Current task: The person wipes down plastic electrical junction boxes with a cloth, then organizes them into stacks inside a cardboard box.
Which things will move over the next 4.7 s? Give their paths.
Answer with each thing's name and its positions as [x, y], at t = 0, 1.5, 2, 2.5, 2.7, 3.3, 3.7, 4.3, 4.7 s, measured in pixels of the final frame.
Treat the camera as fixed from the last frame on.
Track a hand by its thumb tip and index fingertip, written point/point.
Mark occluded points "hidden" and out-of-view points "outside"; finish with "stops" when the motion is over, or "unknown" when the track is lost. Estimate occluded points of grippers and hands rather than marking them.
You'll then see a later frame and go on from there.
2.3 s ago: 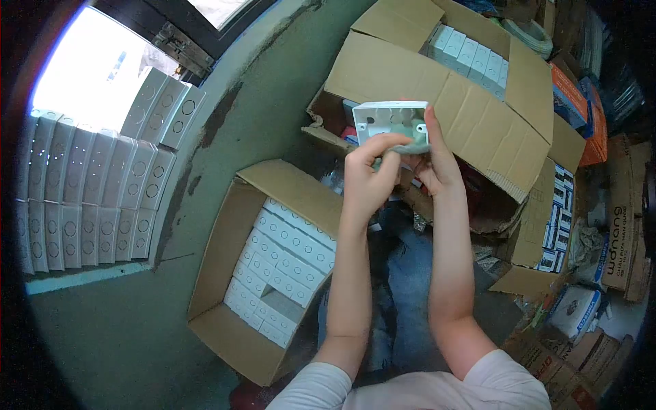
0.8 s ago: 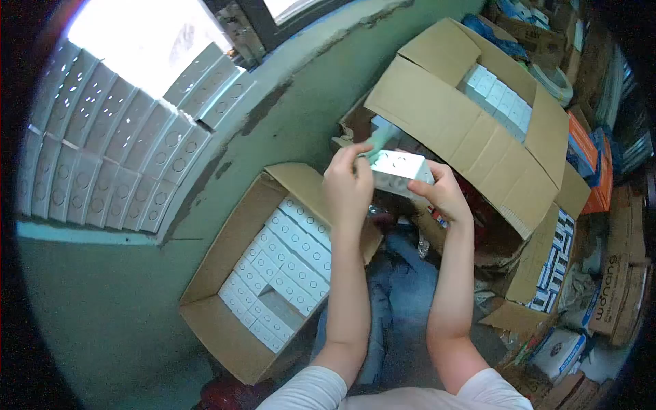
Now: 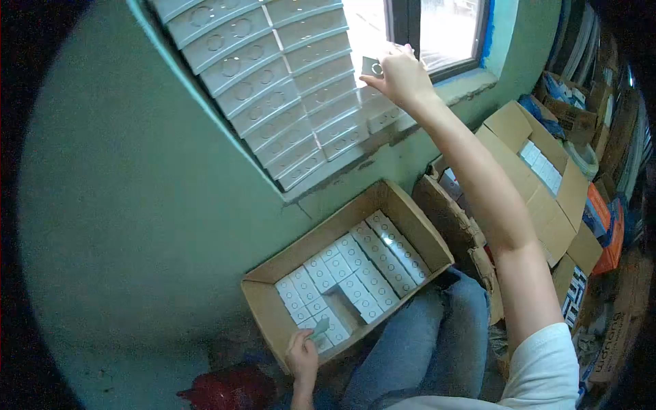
white plastic junction box: [320, 274] [320, 274] [320, 274] [325, 278] [327, 284] [473, 194] [510, 195] [509, 216] [514, 209]
small green cloth: [319, 329] [334, 337] hidden hidden hidden [460, 260] [490, 218] [517, 204] [514, 208]
left hand: [307, 341]/[311, 332] [337, 323]/[340, 319] [335, 296]/[324, 277] [325, 293]/[315, 277] [323, 295]/[311, 278] [472, 236]/[455, 216] [484, 193]/[475, 181] [508, 213]/[517, 201] [504, 209]/[513, 198]

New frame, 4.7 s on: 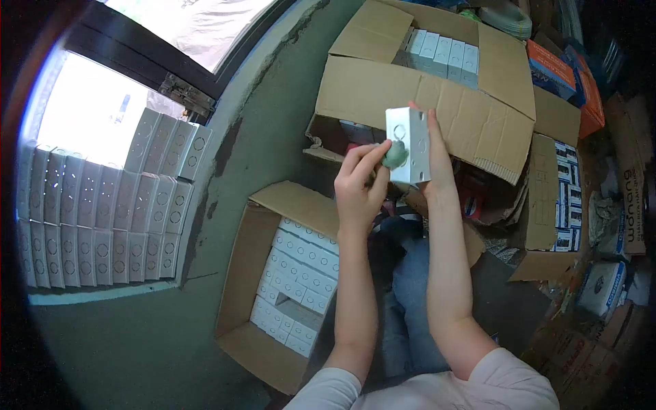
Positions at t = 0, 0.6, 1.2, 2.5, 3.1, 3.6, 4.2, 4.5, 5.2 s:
white plastic junction box: [408, 146] [392, 156] [388, 152] [387, 147] [371, 140] [391, 139] [373, 149] [374, 150] [346, 156]
small green cloth: [395, 155] [368, 157] [369, 165] [373, 169] [360, 157] [401, 162] [362, 157] [378, 168] [344, 163]
left hand: [380, 165]/[384, 143] [373, 171]/[364, 150] [366, 174]/[364, 158] [362, 178]/[364, 162] [363, 168]/[353, 152] [386, 175]/[389, 158] [358, 178]/[355, 161] [367, 184]/[366, 167] [350, 174]/[335, 160]
right hand: [431, 111]/[402, 107] [402, 118]/[378, 122] [395, 123]/[373, 131] [399, 116]/[370, 123] [403, 120]/[372, 123] [407, 121]/[386, 124] [388, 127]/[368, 131] [392, 131]/[370, 132] [358, 138]/[345, 145]

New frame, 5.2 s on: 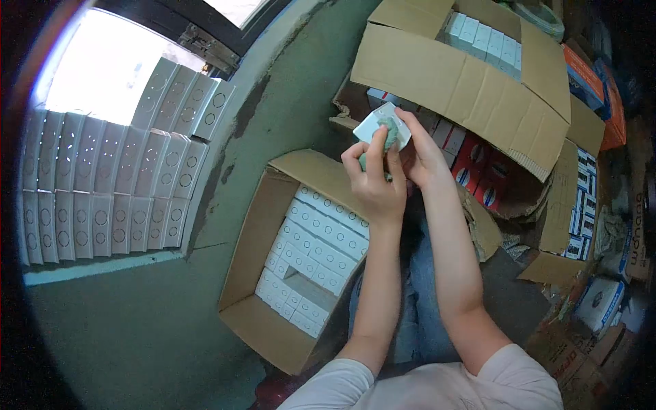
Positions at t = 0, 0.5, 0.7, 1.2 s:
white plastic junction box: [382, 128] [380, 157] [380, 157] [388, 145]
small green cloth: [387, 133] [341, 148] [347, 136] [376, 135]
left hand: [393, 146]/[379, 128] [357, 137]/[346, 136] [357, 134]/[347, 132] [380, 149]/[376, 129]
right hand: [399, 110]/[383, 116] [389, 139]/[381, 145] [374, 133]/[364, 141] [394, 115]/[379, 129]

